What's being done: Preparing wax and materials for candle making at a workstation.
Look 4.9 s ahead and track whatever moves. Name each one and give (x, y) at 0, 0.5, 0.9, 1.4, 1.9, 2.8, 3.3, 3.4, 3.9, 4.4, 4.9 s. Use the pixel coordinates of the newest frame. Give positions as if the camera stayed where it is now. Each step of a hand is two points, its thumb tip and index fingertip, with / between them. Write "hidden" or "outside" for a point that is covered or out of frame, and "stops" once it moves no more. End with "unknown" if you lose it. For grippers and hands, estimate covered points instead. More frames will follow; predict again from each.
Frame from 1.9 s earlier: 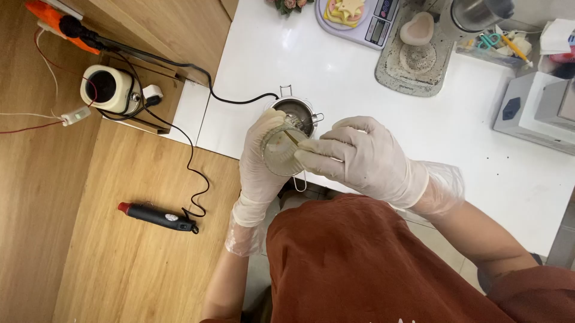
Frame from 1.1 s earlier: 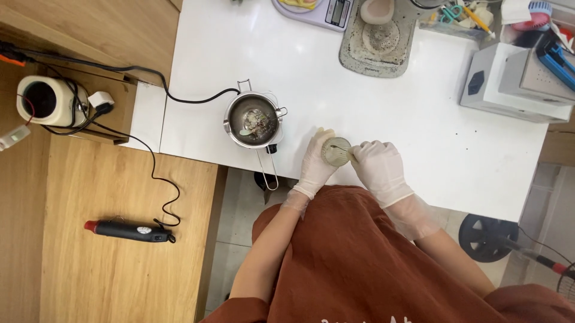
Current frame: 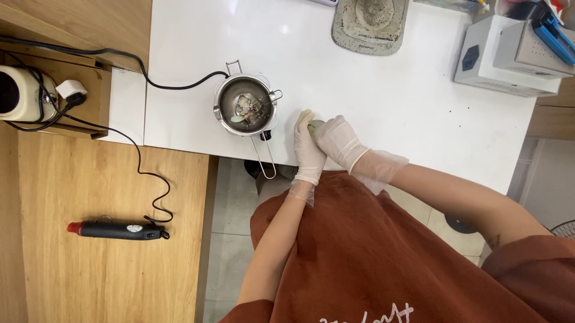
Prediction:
ribbed glass jar: (315, 131) (321, 131) (319, 127) (315, 127) (312, 124) (310, 123) stops
thin metal spoon: (314, 127) (317, 125) (320, 125) (310, 127) (309, 124) (308, 119) (307, 117) (307, 117) (307, 117) hidden hidden
left hand: (328, 131)/(313, 114) (338, 140)/(319, 116) (327, 133)/(316, 112) (324, 129)/(312, 112) (319, 123)/(312, 111) (324, 129)/(311, 109) (322, 129)/(308, 108) (321, 125)/(310, 107) (328, 131)/(311, 104) stops
right hand: (324, 134)/(320, 125) (329, 134)/(338, 137) (334, 142)/(337, 142) (323, 135)/(328, 136) (314, 129)/(315, 125) (319, 125)/(322, 124) (322, 126)/(322, 123) (319, 126)/(317, 121) (316, 124)/(313, 118) (316, 129)/(316, 126) (312, 131)/(316, 126)

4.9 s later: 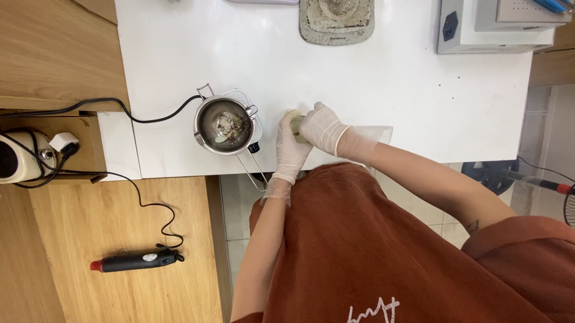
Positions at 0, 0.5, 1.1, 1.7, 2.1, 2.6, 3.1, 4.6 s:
right hand: (302, 137)/(305, 132) (307, 125)/(310, 125) (308, 128)/(310, 129) (305, 127)/(310, 129) (308, 129)/(310, 134) (308, 126)/(312, 130) (306, 127)/(310, 130) (318, 126)/(317, 125)

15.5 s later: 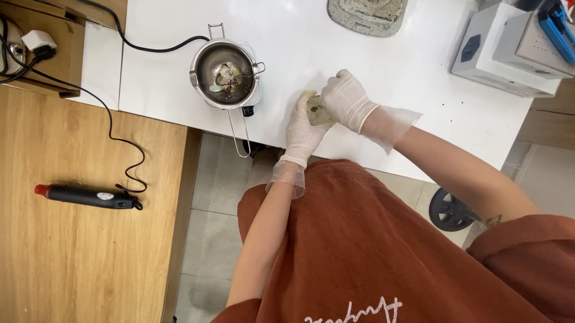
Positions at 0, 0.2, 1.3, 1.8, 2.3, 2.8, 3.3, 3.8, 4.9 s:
ribbed glass jar: (318, 110) (318, 110) (310, 110) (313, 112) (323, 131) (229, 101) (206, 72) (211, 87) (185, 154)
thin metal spoon: (317, 108) (318, 111) (309, 110) (309, 108) (337, 119) (266, 100) (256, 91) (257, 92) (266, 100)
left hand: (337, 122)/(316, 91) (336, 123)/(315, 91) (331, 120)/(305, 91) (331, 133)/(303, 87) (331, 138)/(316, 109) (215, 115)/(213, 91) (195, 79)/(214, 62) (192, 97)/(192, 75) (220, 154)/(170, 128)
right hand: (329, 105)/(334, 105) (331, 106)/(334, 107) (325, 106)/(326, 106) (327, 106)/(331, 107) (346, 125)/(341, 118) (274, 103)/(270, 97) (262, 93)/(263, 88) (266, 94)/(265, 88) (285, 108)/(276, 99)

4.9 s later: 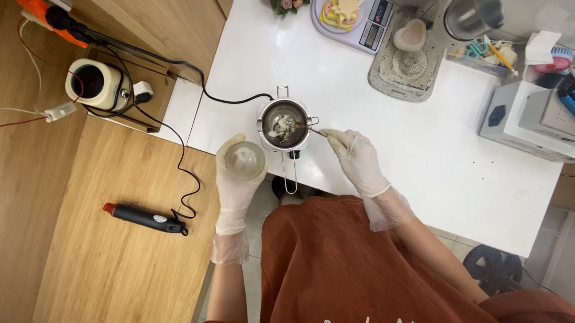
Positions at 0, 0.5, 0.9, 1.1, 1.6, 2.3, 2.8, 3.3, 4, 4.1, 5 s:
ribbed glass jar: (243, 161) (235, 175) (238, 174) (239, 173) (260, 163) (253, 147) (249, 149) (257, 149) (261, 150) (260, 150) (211, 132)
thin metal spoon: (314, 131) (311, 135) (310, 137) (309, 137) (265, 161) (256, 143) (253, 147) (259, 144) (263, 148) (261, 149) (205, 127)
left hand: (269, 166)/(238, 139) (260, 178)/(230, 158) (263, 177)/(234, 156) (261, 178)/(233, 156) (281, 164)/(250, 136) (279, 146)/(240, 118) (276, 149)/(237, 121) (283, 147)/(244, 121) (287, 151)/(250, 123) (286, 149)/(248, 122) (240, 129)/(188, 102)
right hand: (329, 140)/(322, 132) (323, 149)/(318, 136) (329, 151)/(317, 139) (320, 151)/(314, 140) (305, 173)/(279, 157) (290, 156)/(289, 151) (284, 159)/(285, 158) (292, 153)/(290, 151) (295, 153)/(295, 150) (298, 156)/(297, 154) (249, 145)/(236, 139)

